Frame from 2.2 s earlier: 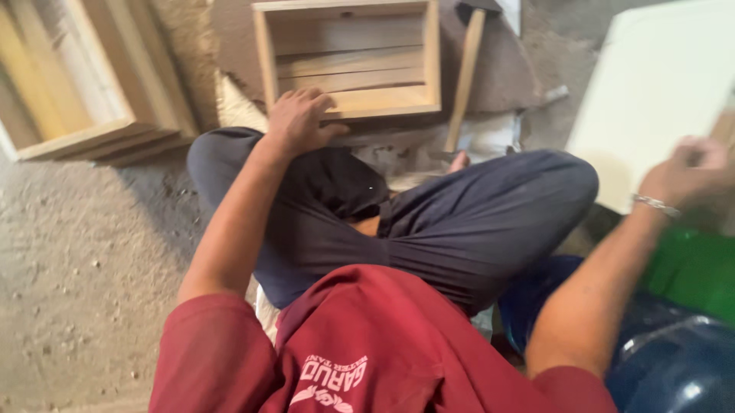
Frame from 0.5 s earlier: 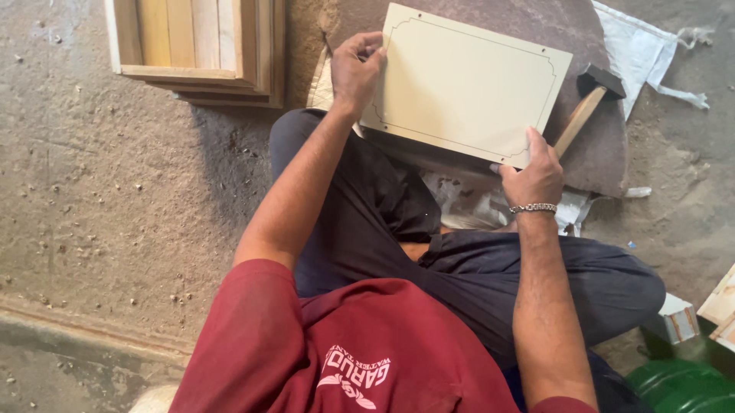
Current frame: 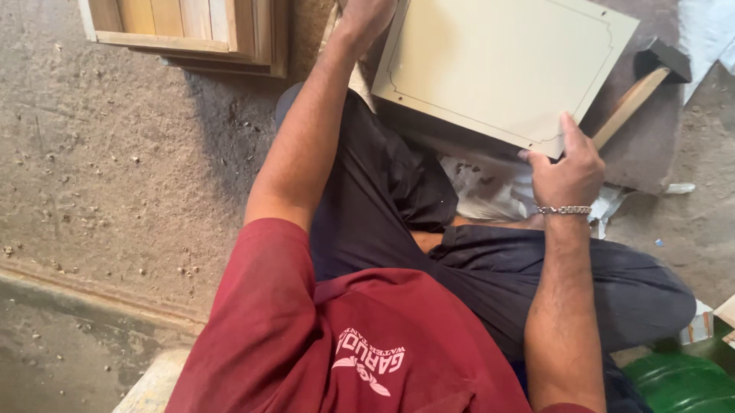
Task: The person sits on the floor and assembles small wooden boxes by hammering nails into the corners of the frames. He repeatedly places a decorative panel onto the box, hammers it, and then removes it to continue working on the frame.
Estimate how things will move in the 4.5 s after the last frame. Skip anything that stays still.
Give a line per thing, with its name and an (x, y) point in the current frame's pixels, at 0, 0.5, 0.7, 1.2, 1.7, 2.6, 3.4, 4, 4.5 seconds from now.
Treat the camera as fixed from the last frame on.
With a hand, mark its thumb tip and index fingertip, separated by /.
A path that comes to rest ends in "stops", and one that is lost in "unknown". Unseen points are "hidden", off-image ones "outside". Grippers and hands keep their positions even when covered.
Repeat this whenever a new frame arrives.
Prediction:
cream decorative panel: (503, 60) (480, 63) (483, 59) (494, 43) (499, 41) (482, 23) stops
wooden-handled hammer: (629, 103) (629, 103) (629, 103) (629, 103) (629, 103) (629, 103) (631, 127) (636, 113) (657, 101)
left hand: (393, 0)/(389, 7) outside outside (386, 4)/(393, 10) (399, 14)/outside (411, 44)/(411, 36) (480, 180)/(482, 179) (534, 106)/(543, 95) outside
right hand: (525, 151)/(567, 114) (528, 141)/(569, 105) (524, 148)/(568, 107) (532, 135)/(613, 91) (527, 133)/(604, 94) (589, 145)/(659, 122) (604, 134)/(645, 129) (611, 135)/(632, 124) (662, 108)/(645, 110)

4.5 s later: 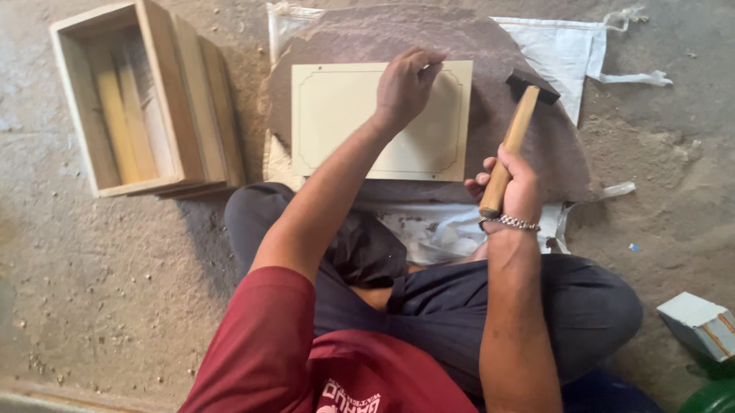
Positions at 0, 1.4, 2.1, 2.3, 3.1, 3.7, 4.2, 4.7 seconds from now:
wooden-handled hammer: (513, 140) (473, 126) (468, 124) (471, 119) (630, 208) (455, 121) (468, 126) (513, 149)
small metal nail: (427, 67) (441, 72) (443, 73) (442, 67) (439, 59) stops
left hand: (440, 63)/(442, 55) (438, 75)/(430, 47) (440, 74)/(424, 36) (433, 72)/(417, 27) (419, 70)/(415, 34) (419, 71)/(412, 33) (420, 71)/(415, 42) (442, 108)/(431, 96)
right hand: (507, 147)/(501, 150) (461, 184)/(485, 148) (460, 181)/(480, 145) (460, 181)/(483, 145) (501, 167)/(514, 140) (451, 176)/(465, 138) (456, 184)/(475, 145) (490, 174)/(514, 148)

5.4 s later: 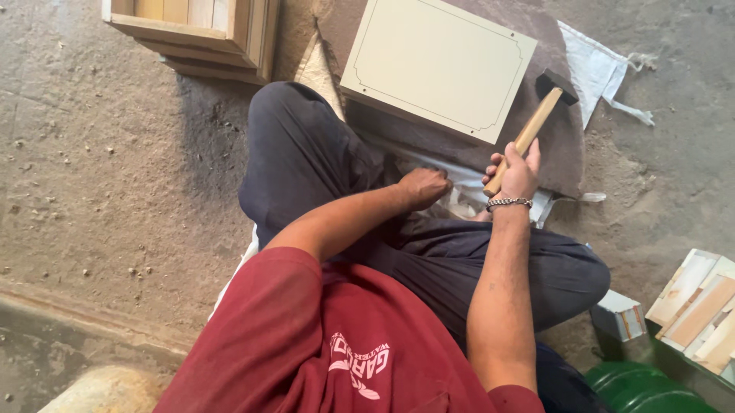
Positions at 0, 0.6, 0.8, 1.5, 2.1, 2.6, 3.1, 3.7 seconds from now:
wooden-handled hammer: (529, 133) (528, 114) (523, 109) (526, 81) (418, 20) (414, 2) outside outside
left hand: (440, 191)/(439, 191) outside outside outside outside outside outside outside
right hand: (513, 146)/(533, 137) (511, 128)/(527, 117) (509, 122)/(524, 111) (486, 118)/(529, 95) (414, 70)/(431, 29) (408, 61)/(423, 17) (417, 60)/(438, 12) outside

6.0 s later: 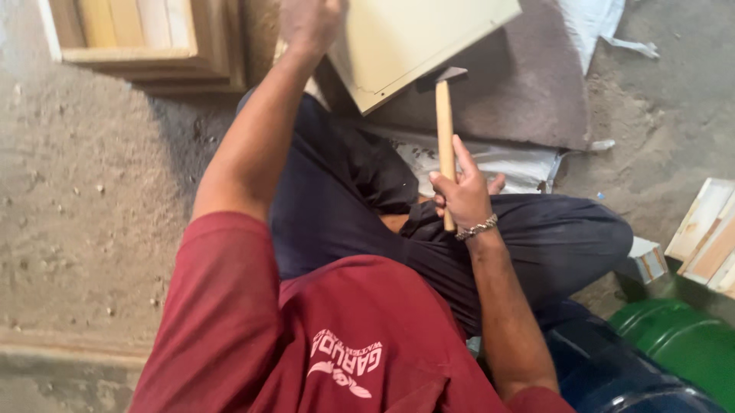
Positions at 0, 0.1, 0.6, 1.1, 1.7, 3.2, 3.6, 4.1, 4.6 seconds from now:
cream decorative panel: hidden (414, 26) (472, 19) outside (436, 7) (459, 22) (365, 101) (400, 63) (366, 45)
small wooden box frame: hidden (348, 91) outside outside outside (594, 26) (408, 92) (484, 32) (376, 92)
wooden-handled hammer: (446, 140) (448, 142) (459, 159) (474, 115) (465, 110) hidden (483, 96) stops
right hand: (429, 177)/(454, 137) (437, 177)/(462, 137) (442, 181)/(467, 150) (459, 180)/(491, 138) (457, 172)/(480, 129) (472, 134)/(529, 80) (425, 187)/(473, 124) (495, 89)/(519, 72) (428, 106)/(453, 80)

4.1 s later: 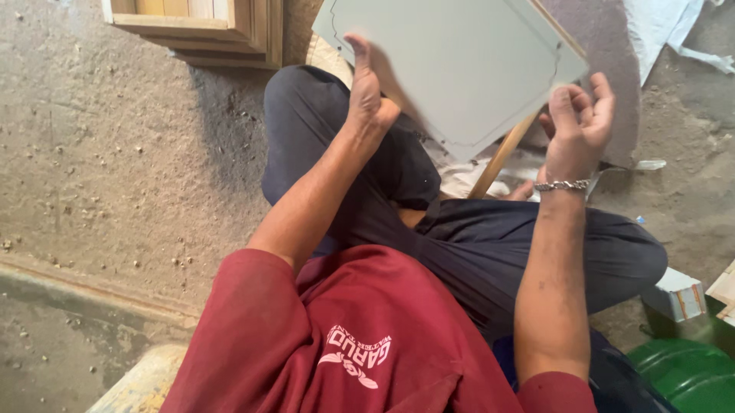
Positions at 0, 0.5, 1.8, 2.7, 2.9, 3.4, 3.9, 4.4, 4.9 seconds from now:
cream decorative panel: (454, 57) (417, 35) (407, 28) stops
small wooden box frame: (557, 31) (422, 90) (441, 100) stops
wooden-handled hammer: (505, 149) (505, 149) (524, 119) (544, 107) (551, 97) (544, 92) (582, 18) (533, 3) outside
left hand: (349, 45)/(381, 35) (360, 41)/(386, 49) (443, 152)/(448, 145) (479, 43)/(488, 30) outside outside outside outside outside
right hand: (560, 93)/(592, 74) (479, 105)/(511, 78) (506, 132)/(543, 112) (539, 103)/(541, 90) (547, 94)/(547, 81) (546, 95)/(537, 89) (532, 80)/(585, 50) (510, 69)/(546, 20) (515, 69)/(554, 20)

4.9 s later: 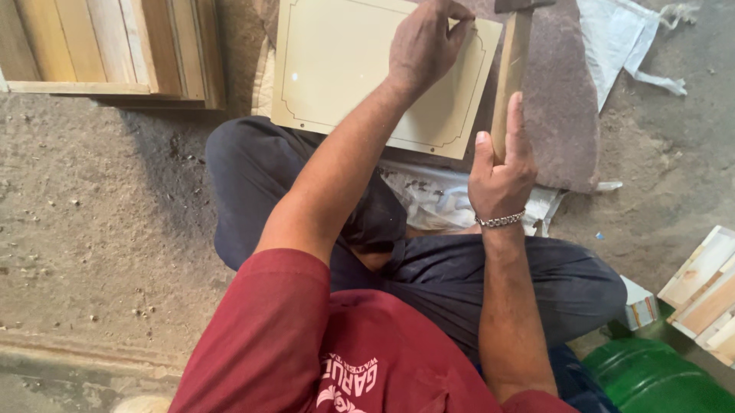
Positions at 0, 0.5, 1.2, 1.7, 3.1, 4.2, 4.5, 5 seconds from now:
wooden-handled hammer: (510, 75) (501, 83) (509, 84) (503, 80) (519, 157) (517, 150) (514, 146) (496, 144)
small metal nail: (471, 24) (469, 28) (468, 28) (459, 13) stops
left hand: (462, 27)/(456, 10) (464, 27)/(457, 13) (459, 29)/(454, 17) (442, 24)/(441, 2) (461, 121)/(457, 118) (438, 174)/(439, 171) (320, 31)/(320, 26) outside/(295, 3)
right hand: (478, 138)/(515, 96) (477, 142)/(511, 101) (488, 145)/(529, 106) (488, 137)/(524, 104) (520, 157)/(517, 144) (512, 151)/(514, 138) (509, 148)/(512, 134) (497, 153)/(491, 154)

